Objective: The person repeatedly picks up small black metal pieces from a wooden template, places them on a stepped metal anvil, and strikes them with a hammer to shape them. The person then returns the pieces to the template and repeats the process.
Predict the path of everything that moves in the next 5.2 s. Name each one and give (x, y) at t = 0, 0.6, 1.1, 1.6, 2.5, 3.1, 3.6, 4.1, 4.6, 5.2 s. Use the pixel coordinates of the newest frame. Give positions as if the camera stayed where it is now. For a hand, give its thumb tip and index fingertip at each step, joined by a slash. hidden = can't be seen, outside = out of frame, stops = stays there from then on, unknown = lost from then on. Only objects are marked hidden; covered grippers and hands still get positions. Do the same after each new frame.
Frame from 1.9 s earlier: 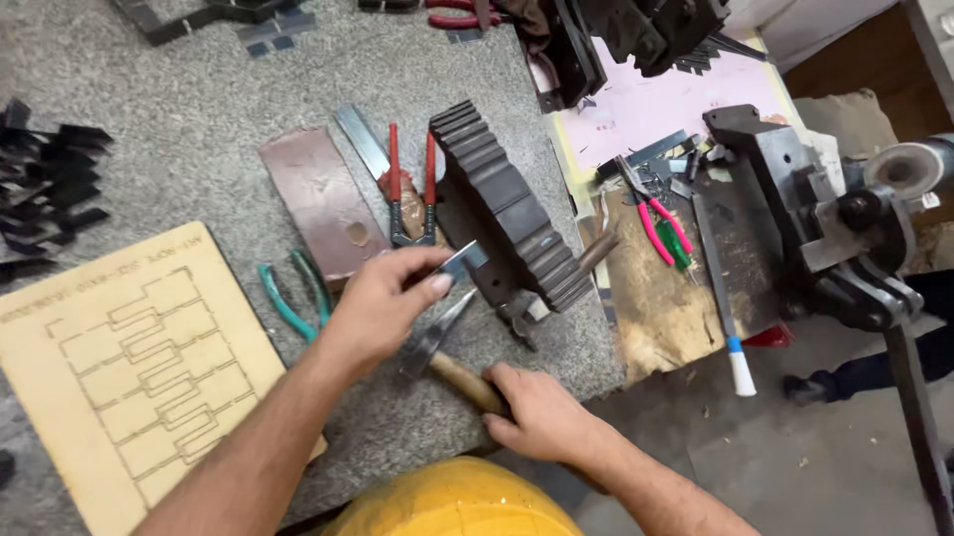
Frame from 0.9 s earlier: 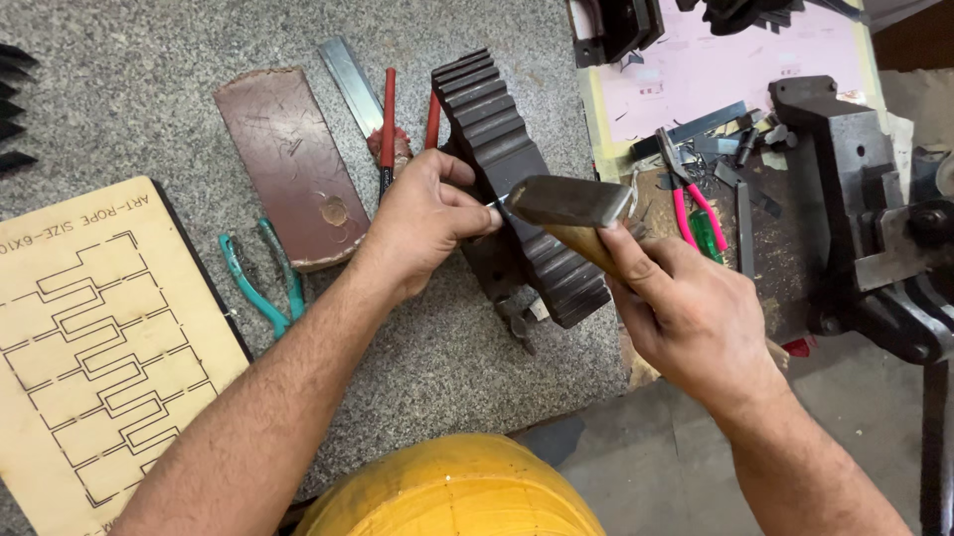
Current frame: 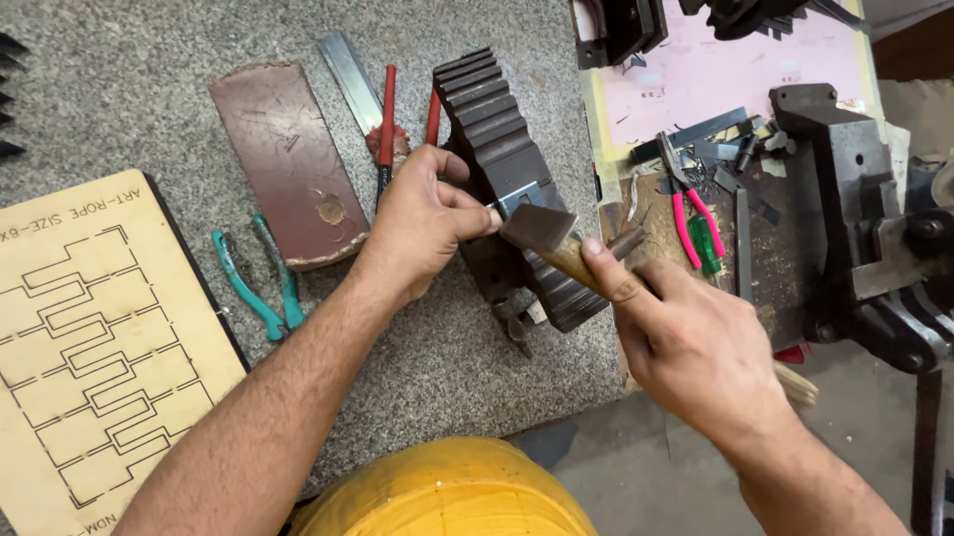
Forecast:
wooden-handled hammer: (569, 259) (467, 398) (471, 362) (471, 362) (471, 362) (471, 362) (471, 362) (471, 362) (467, 353) (710, 390)
small bent black metal strip: (514, 201) (330, 295) (131, 448) (111, 482) (119, 438) (122, 433) (125, 434) (151, 431) (342, 389) (535, 347)
left hand: (490, 216)/(468, 170) (326, 333)/(328, 294) (146, 469)/(151, 445) (82, 523)/(90, 476) (53, 467)/(59, 450) (71, 456)/(69, 448) (75, 457)/(70, 450) (136, 483)/(113, 424) (349, 408)/(336, 370) (535, 357)/(522, 325)
right hand: (623, 305)/(586, 235) (503, 455)/(484, 395) (333, 481)/(328, 445) (157, 469)/(153, 453) (173, 432)/(157, 419) (174, 430)/(154, 417) (173, 431)/(157, 418) (195, 445)/(199, 430) (499, 404)/(518, 366) (682, 486)/(697, 446)

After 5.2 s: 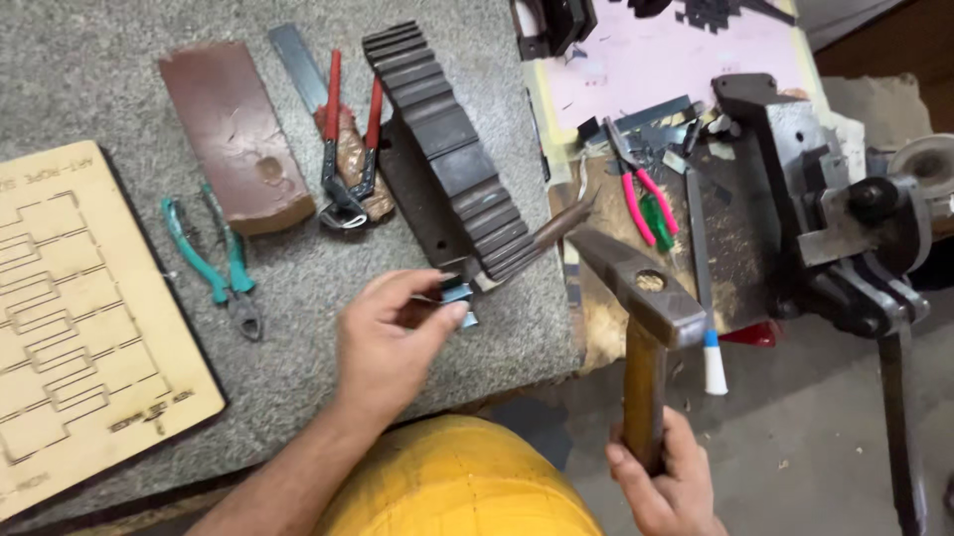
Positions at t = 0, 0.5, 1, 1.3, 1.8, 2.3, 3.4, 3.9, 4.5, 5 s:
wooden-handled hammer: (644, 350) (635, 331) (606, 336) (601, 340) (598, 348) (637, 358) (596, 374) (407, 350) (385, 347) (385, 347)
small bent black metal strip: (458, 295) (504, 253) (504, 247) (504, 243) (513, 238) (512, 247) (471, 266) (141, 390) (69, 427) (42, 390)
left hand: (457, 304)/(446, 273) (511, 271)/(494, 243) (514, 266)/(499, 226) (514, 266)/(498, 222) (524, 260)/(505, 223) (518, 266)/(503, 226) (479, 283)/(458, 237) (139, 402)/(119, 368) (68, 456)/(39, 411) (23, 431)/(1, 399)
right hand: (610, 440)/(626, 402) (634, 454)/(664, 377) (621, 450)/(661, 380) (624, 447)/(662, 383) (626, 451)/(655, 392) (633, 449)/(647, 400) (609, 465)/(646, 407) (487, 415)/(468, 374) (99, 441)/(90, 423) (96, 393)/(68, 380)

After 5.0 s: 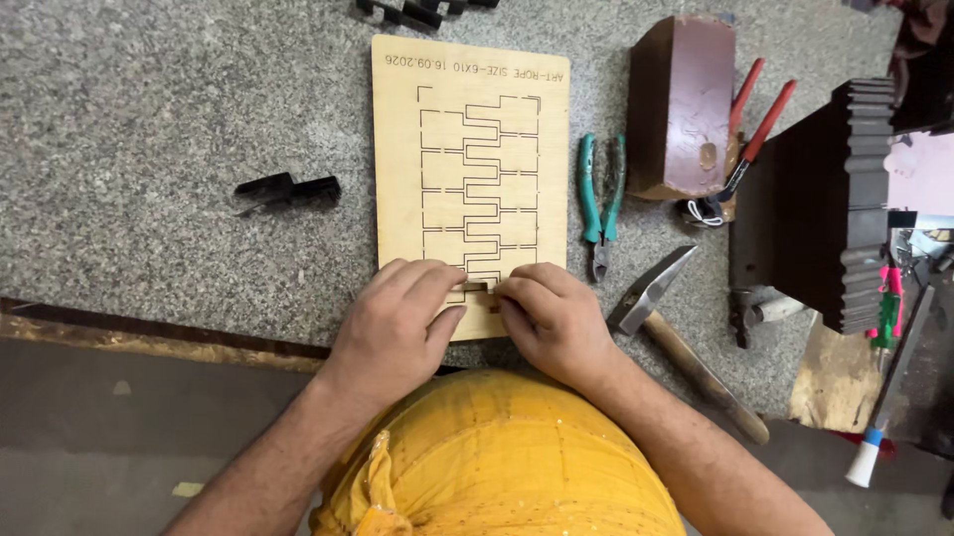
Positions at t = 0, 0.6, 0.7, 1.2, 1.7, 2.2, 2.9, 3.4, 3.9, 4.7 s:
small bent black metal strip: (477, 286) (468, 273) (469, 272) (474, 271) (480, 273) (482, 272) (482, 272) (484, 273) (483, 276) (620, 305)
left hand: (459, 313)/(456, 282) (439, 273)/(440, 264) (440, 272)/(441, 262) (449, 270)/(459, 264) (444, 272)/(451, 274) (449, 274)/(452, 274) (450, 268)/(454, 269) (452, 273)/(454, 269) (454, 276)/(458, 271) (622, 322)/(615, 295)
right hand: (502, 302)/(499, 286) (492, 290)/(489, 274) (493, 290)/(490, 274) (495, 292)/(485, 271) (497, 290)/(498, 266) (498, 294)/(502, 264) (501, 297)/(505, 265) (504, 300)/(511, 265) (498, 303)/(505, 269) (655, 359)/(649, 327)

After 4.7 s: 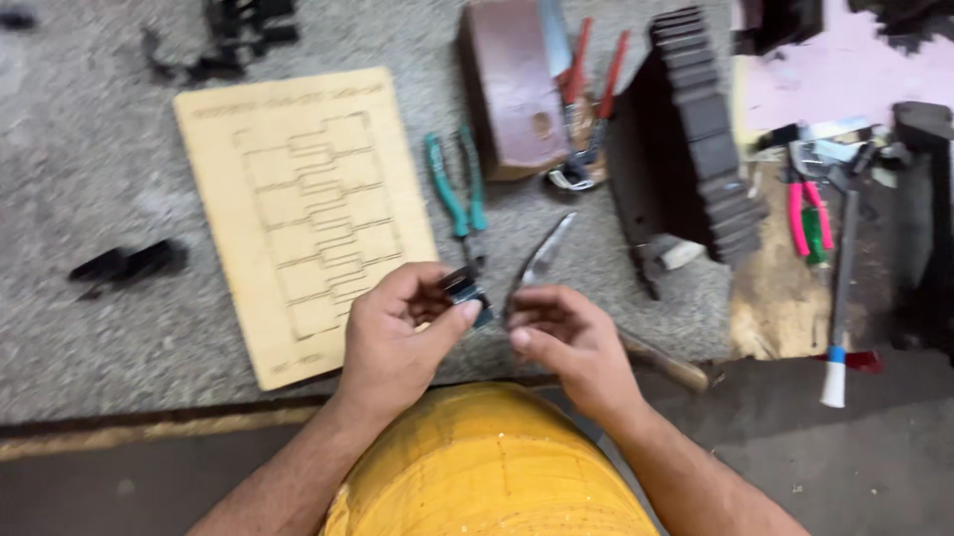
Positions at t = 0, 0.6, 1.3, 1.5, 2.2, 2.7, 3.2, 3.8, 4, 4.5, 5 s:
wooden-handled hammer: (584, 325) (653, 332) (811, 324) (803, 324) (779, 332) (776, 333) (818, 353) (792, 331) (777, 327) (647, 344) (560, 309)
small bent black metal strip: (467, 295) (549, 269) (714, 245) (718, 244) (721, 239) (719, 235) (719, 242) (717, 243) (716, 240) (546, 263) (380, 352)
left hand: (471, 311)/(461, 287) (557, 288)/(541, 247) (724, 263)/(703, 226) (729, 262)/(716, 223) (730, 261)/(722, 222) (727, 257)/(720, 223) (727, 257)/(717, 219) (727, 260)/(717, 223) (725, 260)/(719, 221) (559, 280)/(534, 239) (388, 369)/(365, 335)
right hand: (525, 337)/(521, 308) (709, 413)/(715, 379) (815, 438)/(823, 375) (817, 441)/(853, 373) (804, 443)/(846, 388) (809, 443)/(843, 392) (817, 441)/(858, 380) (813, 440)/(866, 380) (801, 443)/(849, 384) (713, 417)/(722, 377) (537, 397)/(537, 352)

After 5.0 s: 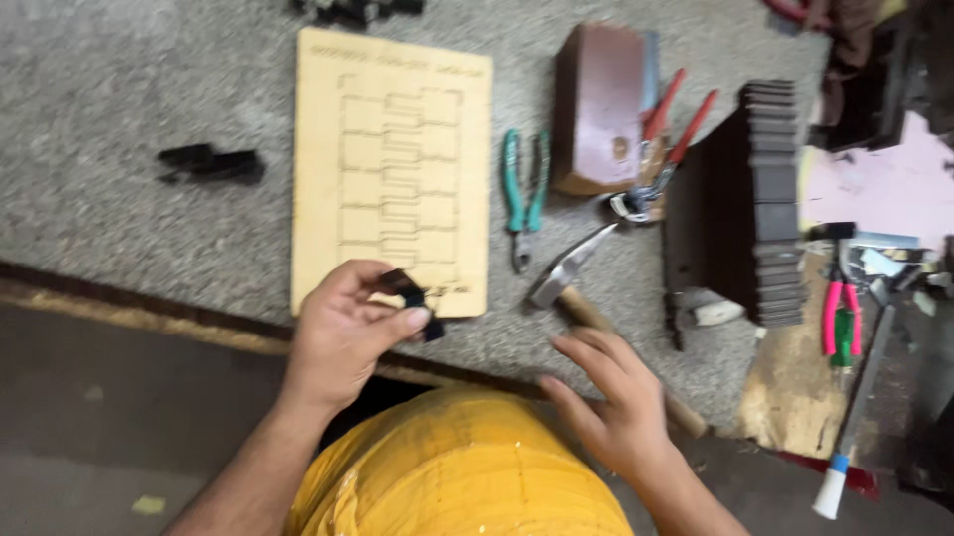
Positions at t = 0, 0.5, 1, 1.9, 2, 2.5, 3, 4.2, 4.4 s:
wooden-handled hammer: (587, 314) (587, 314) (587, 314) (587, 314) (587, 314) (587, 314) (587, 314) (578, 320) (575, 332)
small bent black metal strip: (411, 299) (347, 259) (353, 238) (362, 239) (363, 240) (365, 237) (366, 235) (588, 245) (661, 213)
left hand: (414, 317)/(402, 279) (301, 269)/(284, 232) (323, 240)/(329, 228) (321, 235)/(322, 230) (319, 243)/(322, 231) (329, 236)/(332, 227) (337, 240)/(341, 230) (555, 262)/(559, 258) (640, 223)/(636, 222)
right hand: (547, 383)/(561, 337) (383, 271)/(379, 258) (381, 260)/(374, 239) (386, 274)/(388, 240) (388, 274)/(392, 241) (391, 270)/(395, 241) (390, 265)/(395, 238) (602, 357)/(627, 329) (610, 388)/(629, 357)

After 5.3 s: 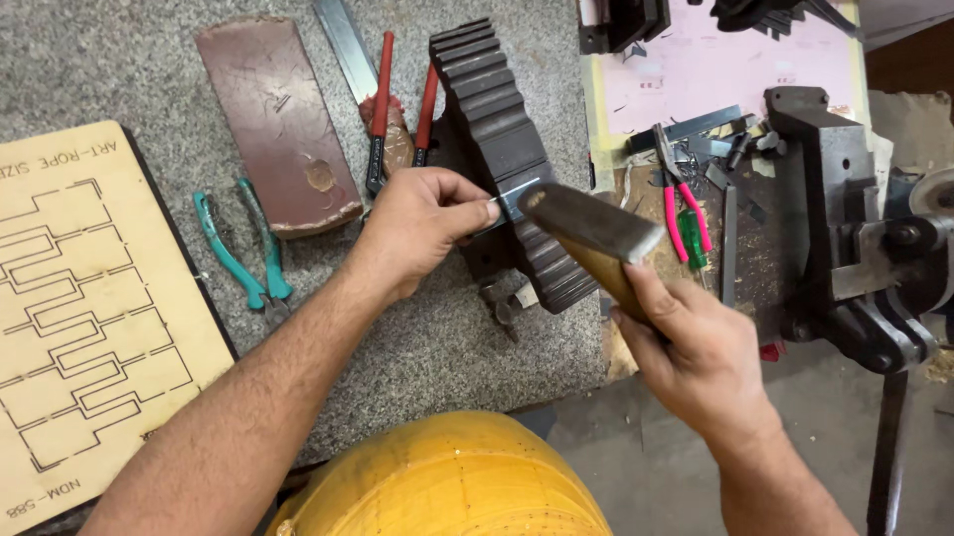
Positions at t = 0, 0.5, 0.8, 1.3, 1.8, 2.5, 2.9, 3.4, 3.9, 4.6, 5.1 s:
wooden-handled hammer: (604, 265) (563, 226) (571, 234) (608, 322) (427, 359) (409, 360) (409, 360) (409, 360) (409, 360) (409, 360) (420, 348)
small bent black metal strip: (514, 201) (500, 205) (497, 200) (511, 197) (130, 401) (67, 422) (58, 419) (63, 414) (64, 415) (121, 460) (327, 402)
left hand: (494, 211)/(491, 212) (493, 207)/(490, 208) (492, 204)/(488, 206) (487, 210)/(487, 209) (134, 426)/(131, 395) outside (7, 433)/(14, 420) outside outside/(12, 422) (95, 495)/(128, 417) (327, 448)/(329, 400)
right hand: (619, 316)/(630, 253) (606, 297)/(596, 224) (609, 304)/(602, 232) (611, 380)/(625, 320) (467, 414)/(462, 364) (105, 436)/(111, 413) (117, 418)/(93, 407) (128, 415)/(106, 403) (129, 418)/(106, 398) (156, 442)/(110, 440) (465, 410)/(486, 369)

